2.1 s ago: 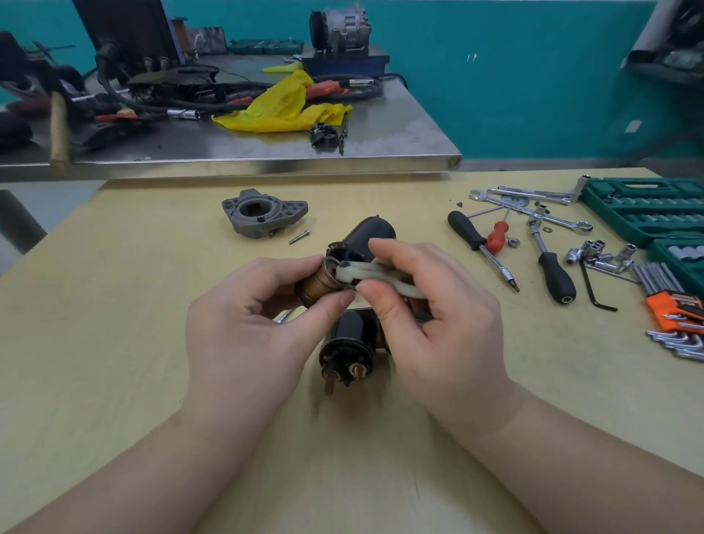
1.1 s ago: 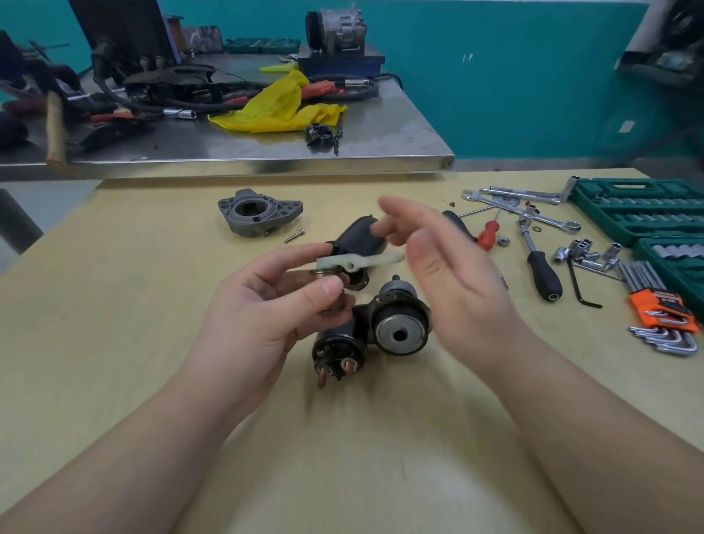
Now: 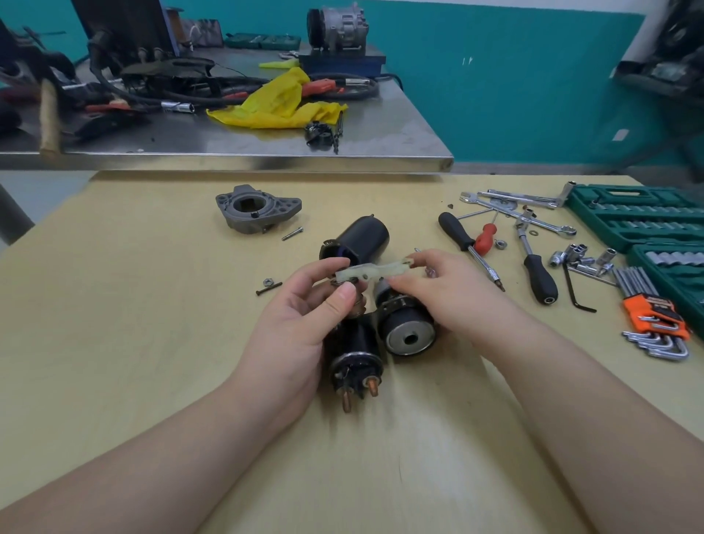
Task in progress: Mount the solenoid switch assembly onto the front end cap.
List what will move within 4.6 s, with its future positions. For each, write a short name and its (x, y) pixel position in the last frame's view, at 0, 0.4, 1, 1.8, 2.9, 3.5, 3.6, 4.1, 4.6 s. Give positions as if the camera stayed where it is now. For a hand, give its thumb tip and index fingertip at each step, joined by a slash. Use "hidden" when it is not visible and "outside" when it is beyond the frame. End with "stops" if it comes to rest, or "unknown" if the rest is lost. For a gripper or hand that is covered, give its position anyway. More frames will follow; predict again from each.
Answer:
white plastic fork lever: (370, 272) (375, 280) (350, 274) (340, 279) (359, 291) (364, 294) (364, 295) (373, 265) (360, 278)
copper solenoid plunger: (352, 299) (358, 307) (328, 307) (312, 315) (344, 315) (345, 319) (345, 320) (344, 284) (332, 296)
black solenoid and drive gear assembly: (378, 330) (381, 337) (396, 340) (378, 331) (374, 336) (374, 339) (375, 340) (367, 313) (359, 328)
left hand: (349, 290)/(348, 263) (364, 293)/(356, 269) (326, 292)/(324, 260) (322, 297)/(315, 274) (352, 303)/(348, 273) (344, 326)/(347, 281) (346, 328)/(349, 284) (371, 341)/(349, 245) (366, 343)/(349, 259)
right hand: (385, 267)/(394, 268) (379, 289)/(391, 298) (411, 278)/(389, 248) (416, 272)/(387, 238) (378, 298)/(374, 243) (381, 296)/(374, 236) (382, 298)/(374, 236) (388, 276)/(395, 217) (375, 289)/(381, 225)

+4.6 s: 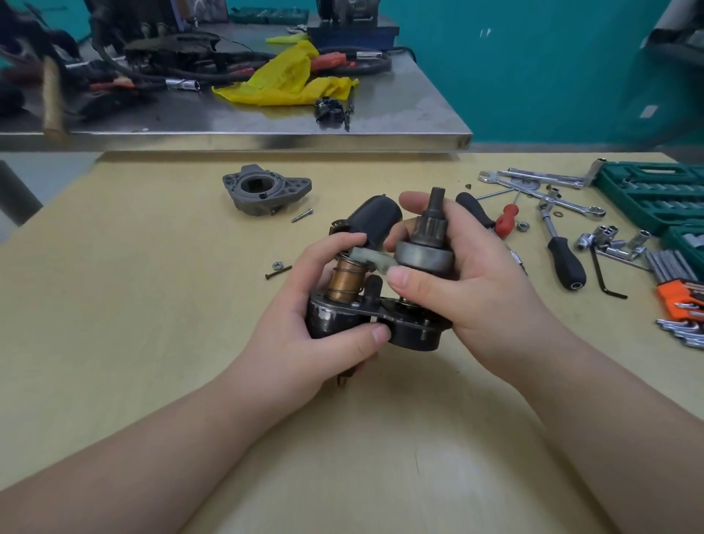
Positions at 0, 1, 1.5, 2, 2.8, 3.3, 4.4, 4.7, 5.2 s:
white plastic fork lever: (376, 260) (362, 266) (360, 275) (364, 278) (365, 276) (362, 277) (182, 194) (117, 201) (109, 199)
copper solenoid plunger: (347, 280) (333, 279) (333, 286) (338, 290) (338, 288) (335, 289) (149, 213) (85, 219) (80, 216)
black solenoid and drive gear assembly: (376, 314) (371, 304) (369, 308) (373, 311) (374, 310) (372, 311) (201, 230) (138, 228) (137, 230)
left hand: (382, 330)/(364, 240) (371, 317)/(355, 250) (368, 320)/(349, 267) (373, 322)/(354, 272) (371, 323)/(354, 268) (369, 322)/(349, 269) (187, 243)/(168, 201) (125, 231)/(106, 204) (123, 229)/(103, 201)
right hand: (393, 273)/(399, 203) (385, 269)/(380, 239) (378, 283)/(375, 245) (379, 288)/(377, 253) (380, 286)/(380, 254) (382, 286)/(376, 256) (351, 198)/(355, 175) (310, 192)/(293, 189) (300, 194)/(284, 206)

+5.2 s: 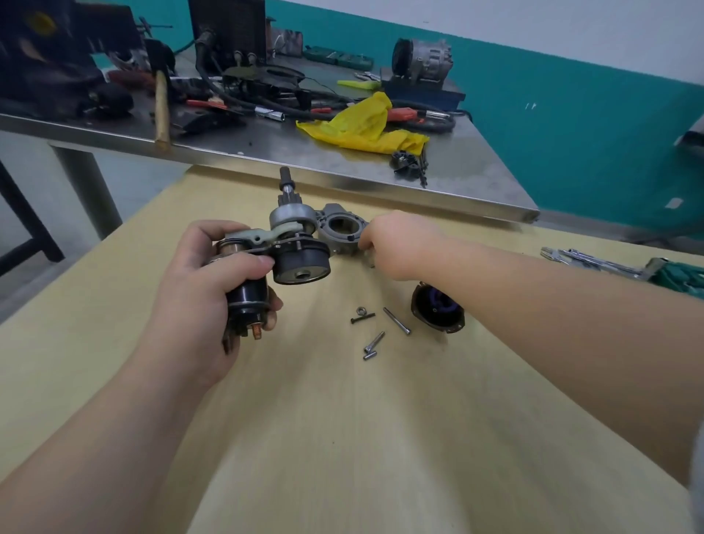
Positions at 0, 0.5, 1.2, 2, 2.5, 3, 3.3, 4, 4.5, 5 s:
white plastic fork lever: (259, 236) (274, 243) (295, 254) (346, 297) (437, 364) (455, 348) (459, 353) (463, 358) stops
copper solenoid plunger: (232, 248) (249, 255) (268, 265) (318, 303) (408, 366) (436, 355) (441, 361) (443, 366) stops
black solenoid and drive gear assembly: (274, 268) (291, 274) (308, 284) (350, 328) (437, 402) (448, 386) (456, 391) (458, 394) stops
short metal pivot pin: (370, 356) (370, 356) (369, 357) (427, 373) (489, 352) (470, 364) (470, 362) (468, 367) hidden hidden
left hand: (265, 265)/(252, 236) (283, 273)/(267, 243) (304, 286)/(286, 253) (349, 330)/(334, 293) (441, 413)/(418, 350) (466, 399)/(447, 346) (470, 404)/(455, 352) (475, 407)/(462, 354) (480, 416)/(469, 364) (473, 413)/(474, 368)
right hand: (389, 244)/(366, 250) (372, 296)/(366, 299) (370, 352)/(363, 354) (437, 373)/(424, 378) (506, 345)/(502, 342) (479, 361)/(479, 362) (478, 361)/(475, 359) (473, 370)/(478, 372) (475, 375)/(478, 380) (476, 374)/(481, 380)

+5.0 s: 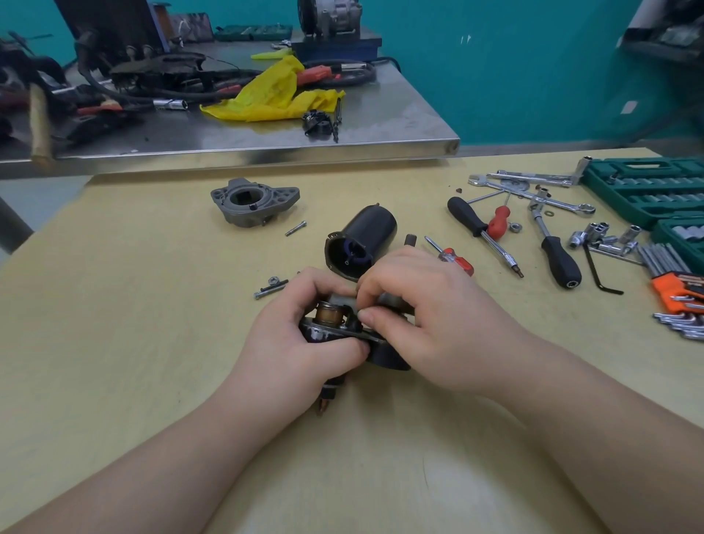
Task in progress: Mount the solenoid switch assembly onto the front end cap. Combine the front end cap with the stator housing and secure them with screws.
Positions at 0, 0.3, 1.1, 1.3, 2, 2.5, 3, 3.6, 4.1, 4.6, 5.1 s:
white plastic fork lever: (347, 302) (345, 301) (336, 288) (334, 289) (318, 304) (342, 313) (352, 317) (343, 310) (348, 316) (352, 316) (354, 322)
copper solenoid plunger: (329, 315) (329, 316) (307, 300) (305, 302) (290, 315) (317, 323) (330, 314) (326, 310) (320, 313) (318, 317) (316, 321)
black solenoid and drive gear assembly: (348, 339) (347, 340) (343, 321) (340, 322) (338, 331) (351, 336) (359, 329) (352, 323) (362, 339) (362, 341) (350, 346)
gray metal front end cap: (253, 204) (253, 204) (253, 204) (253, 204) (253, 204) (253, 204) (253, 204) (222, 179) (346, 135) (481, 196) (391, 289)
left hand: (364, 351)/(356, 306) (362, 352)/(359, 308) (347, 332)/(314, 254) (345, 335)/(313, 253) (340, 314)/(328, 310) (347, 323)/(339, 315) (348, 319)/(345, 308) (345, 311)/(327, 310) (347, 324)/(338, 319) (349, 329)/(342, 325) (370, 357)/(325, 272)
right hand: (368, 312)/(371, 317) (363, 308)/(364, 302) (385, 255)/(391, 227) (359, 274)/(349, 267) (349, 295)/(347, 270) (383, 230)/(381, 212) (212, 171)/(221, 149) (194, 194)/(210, 162) (386, 198)/(329, 142) (459, 257)/(454, 192) (406, 359)/(380, 230)

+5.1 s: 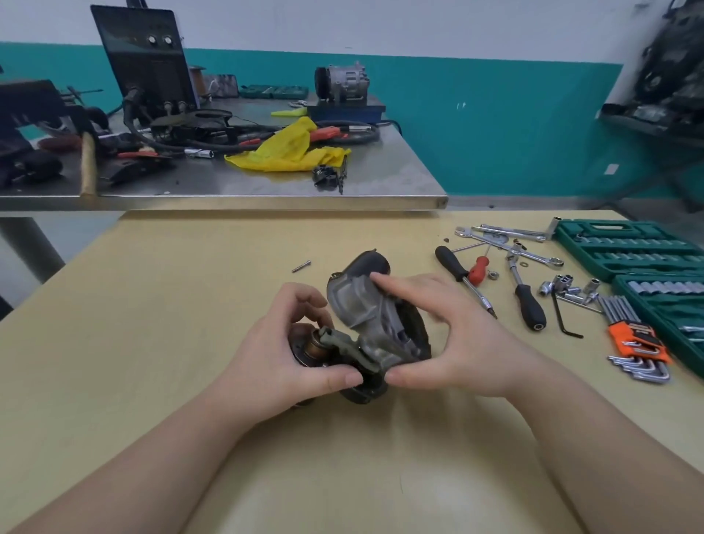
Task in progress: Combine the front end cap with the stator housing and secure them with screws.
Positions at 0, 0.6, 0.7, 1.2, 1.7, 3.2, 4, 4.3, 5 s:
copper solenoid plunger: (317, 345) (312, 354) (311, 352) (305, 344) (299, 335) hidden (301, 326) (304, 332) (295, 334)
black solenoid and drive gear assembly: (343, 367) (327, 374) (327, 373) (330, 357) (332, 366) (328, 364) (331, 360) (333, 365) (324, 367)
gray metal front end cap: (378, 322) (352, 347) (351, 347) (340, 315) (344, 318) (342, 312) (345, 303) (344, 307) (342, 310)
left hand: (359, 376)/(327, 305) (355, 405)/(335, 290) (355, 399)/(337, 290) (329, 356)/(314, 282) (327, 362)/(310, 275) (319, 347)/(309, 285) (325, 341)/(318, 274) (337, 352)/(322, 284) (323, 349)/(316, 285)
right hand: (388, 379)/(372, 273) (363, 392)/(343, 314) (362, 390)/(342, 316) (381, 326)/(367, 274) (397, 319)/(367, 291) (397, 306)/(369, 281) (400, 299)/(372, 275) (401, 302)/(371, 281) (402, 300)/(374, 269)

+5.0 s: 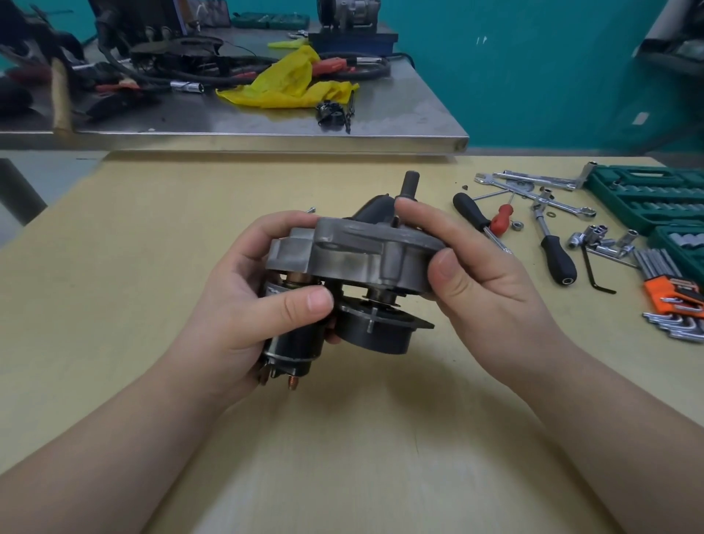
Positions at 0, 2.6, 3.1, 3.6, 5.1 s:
black solenoid and drive gear assembly: (336, 318) hidden hidden (313, 316) (329, 313)
gray metal front end cap: (355, 253) (366, 237) (350, 232) (346, 240) (374, 267)
right hand: (429, 241)/(394, 204) (427, 252)/(419, 198) (361, 360)/(412, 175) (354, 360)/(368, 287) (363, 333)/(397, 231)

